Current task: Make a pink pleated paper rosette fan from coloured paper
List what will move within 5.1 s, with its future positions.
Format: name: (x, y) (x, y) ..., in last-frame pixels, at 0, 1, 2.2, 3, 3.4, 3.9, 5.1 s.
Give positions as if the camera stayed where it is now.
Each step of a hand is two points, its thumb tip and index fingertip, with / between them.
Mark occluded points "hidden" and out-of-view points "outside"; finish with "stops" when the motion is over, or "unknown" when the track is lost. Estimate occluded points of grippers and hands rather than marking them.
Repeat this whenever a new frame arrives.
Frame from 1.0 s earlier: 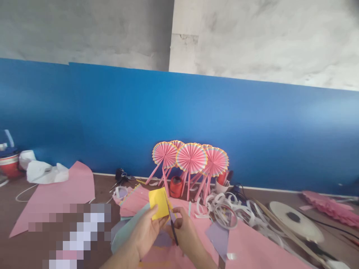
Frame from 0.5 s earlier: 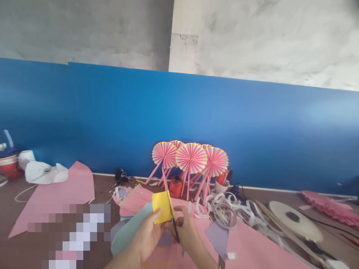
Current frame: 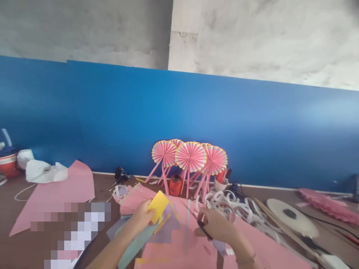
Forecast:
yellow paper piece: (158, 205) (156, 206) (150, 214) stops
dark-handled scissors: (200, 222) hidden (209, 228) stops
pink paper sheet with yellow edging: (171, 265) (171, 265) outside outside outside stops
left hand: (153, 211)/(159, 204) (158, 221)/(158, 224) outside outside outside outside outside

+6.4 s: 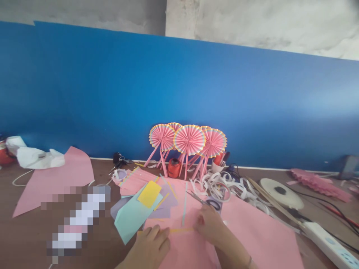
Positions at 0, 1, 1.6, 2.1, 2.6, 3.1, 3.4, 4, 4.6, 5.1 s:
pink paper sheet with yellow edging: (177, 253) (174, 248) (177, 249) (172, 258) (161, 254) stops
thin yellow paper strip: (172, 191) (171, 189) (176, 196) (185, 203) (185, 213) (186, 215) (184, 228) (184, 232) stops
left hand: (163, 252)/(167, 242) (153, 247)/(160, 235) (147, 237)/(156, 238) (151, 230)/(151, 238) (176, 206)/(175, 207) (181, 220)/(179, 225) (177, 252)/(176, 256) (173, 251)/(175, 254) (174, 248)/(176, 254) (172, 251)/(176, 253)
right hand: (201, 224)/(198, 226) (175, 192)/(177, 188) (183, 207)/(183, 208) (190, 208)/(187, 207) (192, 217)/(191, 220) (190, 215)/(192, 222) (191, 226)/(196, 229) (194, 231)/(194, 233) stops

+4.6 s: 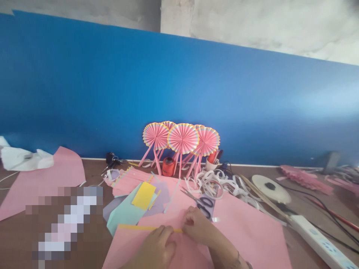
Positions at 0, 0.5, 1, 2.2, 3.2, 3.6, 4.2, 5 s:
pink paper sheet with yellow edging: (147, 251) (147, 251) (147, 251) (148, 250) (148, 246) (149, 245) (152, 246) (165, 238)
thin yellow paper strip: (177, 231) (177, 231) (178, 231) (178, 231) (172, 218) (173, 221) (178, 233) (191, 220)
light blue paper strip: (172, 197) (172, 197) (172, 197) (172, 197) (172, 197) (172, 197) (174, 187) (187, 188)
left hand: (168, 246)/(170, 252) (166, 249)/(170, 251) (168, 247)/(170, 251) (173, 252)/(177, 243) (164, 220)/(166, 226) (167, 222)/(168, 222) (170, 233)/(170, 236) (181, 231)/(185, 226)
right hand: (187, 228)/(189, 230) (187, 228)/(188, 230) (188, 228)/(188, 230) (190, 229)/(189, 230) (182, 214)/(179, 221) (194, 195)/(189, 196) (168, 211)/(166, 214) (191, 176)/(189, 176)

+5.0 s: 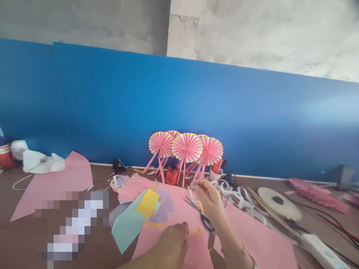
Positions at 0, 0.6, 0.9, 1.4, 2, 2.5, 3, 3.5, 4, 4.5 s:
thin yellow paper strip: (195, 232) hidden hidden hidden hidden hidden hidden hidden hidden (186, 227)
light blue paper strip: (192, 194) (167, 206) (157, 214) (159, 226) (159, 229) (160, 229) (160, 229) (160, 229) (160, 229) (172, 227)
left hand: (184, 243)/(188, 239) (165, 204)/(163, 211) (145, 207)/(145, 214) (142, 219)/(141, 227) (142, 220)/(142, 228) (141, 222)/(142, 229) (140, 222)/(142, 230) (140, 222)/(142, 229) (139, 222)/(142, 227) (160, 245)/(174, 235)
right hand: (195, 185)/(193, 185) (173, 212)/(170, 205) (175, 219)/(170, 217) (181, 232)/(172, 231) (184, 234)/(176, 231) (184, 235)/(176, 230) (185, 235)/(177, 230) (184, 232)/(176, 229) (191, 233)/(184, 226) (199, 232)/(191, 229)

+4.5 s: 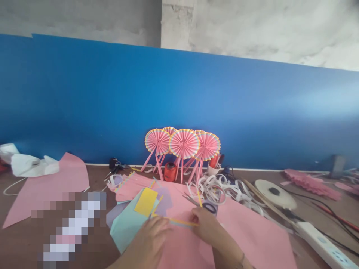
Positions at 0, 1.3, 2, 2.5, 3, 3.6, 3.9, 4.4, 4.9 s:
pink paper sheet with yellow edging: (174, 248) hidden (170, 236) (167, 249) stops
light blue paper strip: (172, 223) hidden (151, 226) (144, 230) stops
light blue paper strip: hidden hidden (168, 171) (197, 216) (183, 225) stops

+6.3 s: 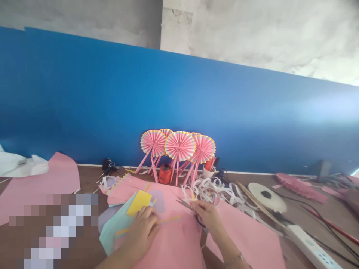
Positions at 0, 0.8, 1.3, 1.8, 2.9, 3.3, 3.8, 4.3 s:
pink paper sheet with yellow edging: (157, 247) (158, 251) (164, 242) (163, 210) (164, 228) (165, 231) (156, 213) (169, 208)
thin yellow paper strip: (171, 217) (172, 218) (178, 200) (186, 193) (191, 243) (191, 246) (179, 227) (187, 206)
light blue paper strip: (125, 235) (131, 230) (154, 206) (167, 176) (181, 197) (181, 199) (172, 187) (185, 192)
light blue paper strip: (171, 221) (172, 222) (177, 204) (184, 195) (187, 242) (188, 244) (176, 224) (184, 208)
left hand: (158, 223)/(160, 229) (160, 224)/(167, 217) (145, 210)/(150, 195) (140, 201)/(140, 193) (152, 220)/(156, 211) (154, 221)/(156, 212) (146, 204)/(149, 195) (154, 226)/(154, 214)
right hand: (192, 203)/(187, 210) (184, 211)/(180, 207) (188, 202)/(187, 204) (190, 203)/(191, 206) (181, 209)/(188, 222) (180, 207)/(190, 218) (178, 242)/(172, 213) (181, 230)/(181, 237)

